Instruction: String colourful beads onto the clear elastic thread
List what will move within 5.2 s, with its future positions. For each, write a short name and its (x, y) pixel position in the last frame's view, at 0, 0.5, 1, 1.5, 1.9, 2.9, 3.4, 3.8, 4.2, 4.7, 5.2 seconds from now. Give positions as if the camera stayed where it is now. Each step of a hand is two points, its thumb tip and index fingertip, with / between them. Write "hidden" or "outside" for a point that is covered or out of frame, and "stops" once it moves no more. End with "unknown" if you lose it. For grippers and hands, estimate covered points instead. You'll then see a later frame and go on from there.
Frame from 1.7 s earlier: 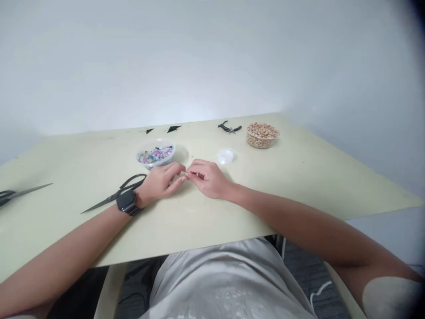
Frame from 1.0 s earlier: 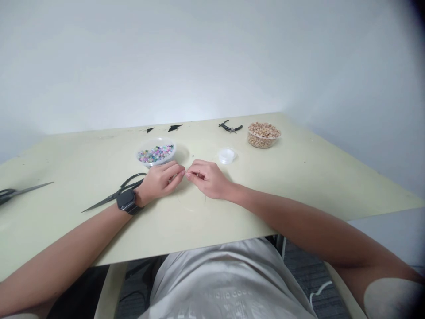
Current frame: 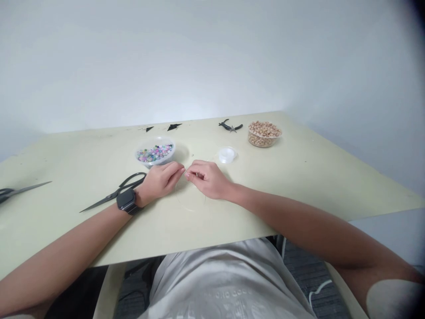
clear elastic thread: (199, 191) (199, 191) (199, 190) (197, 188) (193, 189) (192, 189) stops
left hand: (181, 171)/(181, 175) (182, 172)/(181, 176) (181, 172)/(182, 175) (184, 177)/(185, 177) (186, 181)/(185, 185) (182, 176)/(182, 180) (185, 176)/(182, 172) (183, 175)/(183, 178) (184, 175)/(181, 181) (180, 171)/(176, 179) (177, 170)/(173, 178)
right hand: (187, 174)/(195, 183) (187, 175)/(193, 184) (188, 173)/(194, 182) (191, 163)/(190, 173) (184, 173)/(180, 175) (188, 172)/(187, 173) (190, 170)/(193, 177) (189, 173)/(192, 178) (189, 168)/(193, 176) stops

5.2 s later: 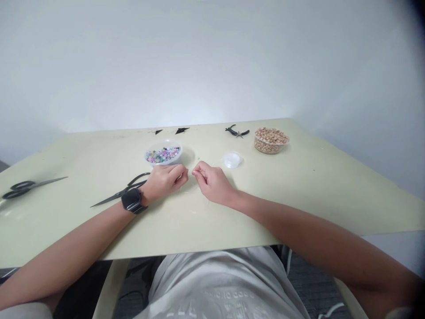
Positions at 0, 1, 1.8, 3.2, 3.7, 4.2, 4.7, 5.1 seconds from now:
left hand: (184, 172)/(179, 180) (158, 148)/(160, 148) (163, 159)/(167, 158) (165, 152)/(174, 153) stops

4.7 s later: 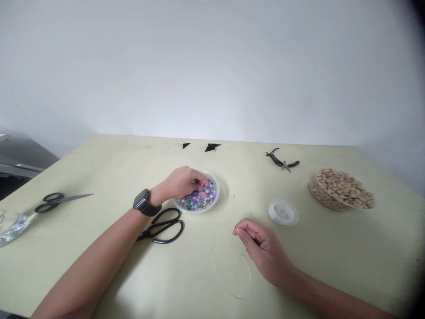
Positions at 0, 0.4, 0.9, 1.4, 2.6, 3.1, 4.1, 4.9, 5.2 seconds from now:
clear elastic thread: (234, 255) (233, 251) (234, 251) (237, 259) (236, 257) (236, 259) (240, 257) (245, 263) (245, 263)
left hand: (196, 186)/(207, 186) (199, 186)/(208, 187) (196, 186)/(207, 188) (200, 186)/(206, 186) (190, 185)/(203, 187) (203, 184)/(203, 187) (229, 196)/(232, 192) (240, 232)/(235, 226) (239, 227)/(231, 219)
right hand: (237, 228)/(239, 242) (238, 229)/(240, 245) (239, 230)/(240, 243) (238, 232)/(239, 241) (239, 232)/(238, 241) (239, 232)/(238, 240) (246, 228)/(244, 236) stops

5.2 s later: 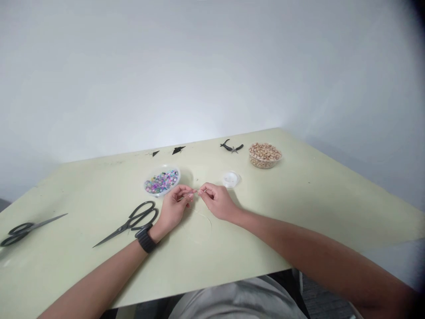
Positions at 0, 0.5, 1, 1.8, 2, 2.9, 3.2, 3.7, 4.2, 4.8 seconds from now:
right hand: (199, 192)/(202, 199) (199, 196)/(203, 202) (199, 198)/(203, 203) stops

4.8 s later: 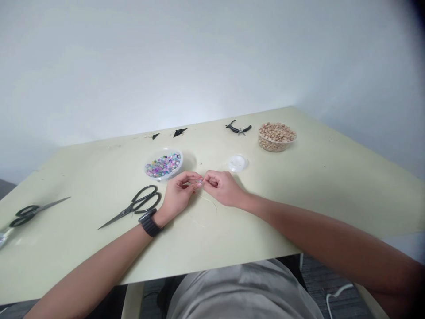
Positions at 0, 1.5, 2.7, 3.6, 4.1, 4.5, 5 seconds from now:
right hand: (202, 184)/(210, 189) (205, 184)/(209, 188) (203, 186)/(208, 190) (202, 186)/(209, 191) (202, 186)/(209, 191) (202, 183)/(205, 190) (202, 183)/(198, 186)

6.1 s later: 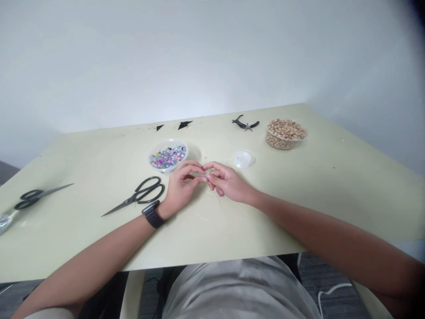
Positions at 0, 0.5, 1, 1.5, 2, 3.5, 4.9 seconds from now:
clear elastic thread: (212, 194) (212, 194) (212, 194) (211, 194) (209, 193) (200, 177) (210, 187)
left hand: (207, 177)/(205, 174) (206, 178)/(205, 175) (205, 178)/(203, 181) (205, 178)/(205, 182) (200, 176)/(200, 180) (161, 150)/(163, 159) (200, 165)/(210, 158)
right hand: (207, 175)/(202, 173) (205, 176)/(203, 172) (203, 180)/(203, 177) (206, 176)/(204, 178) (204, 177)/(198, 178) (210, 173)/(206, 170) (214, 166)/(214, 173)

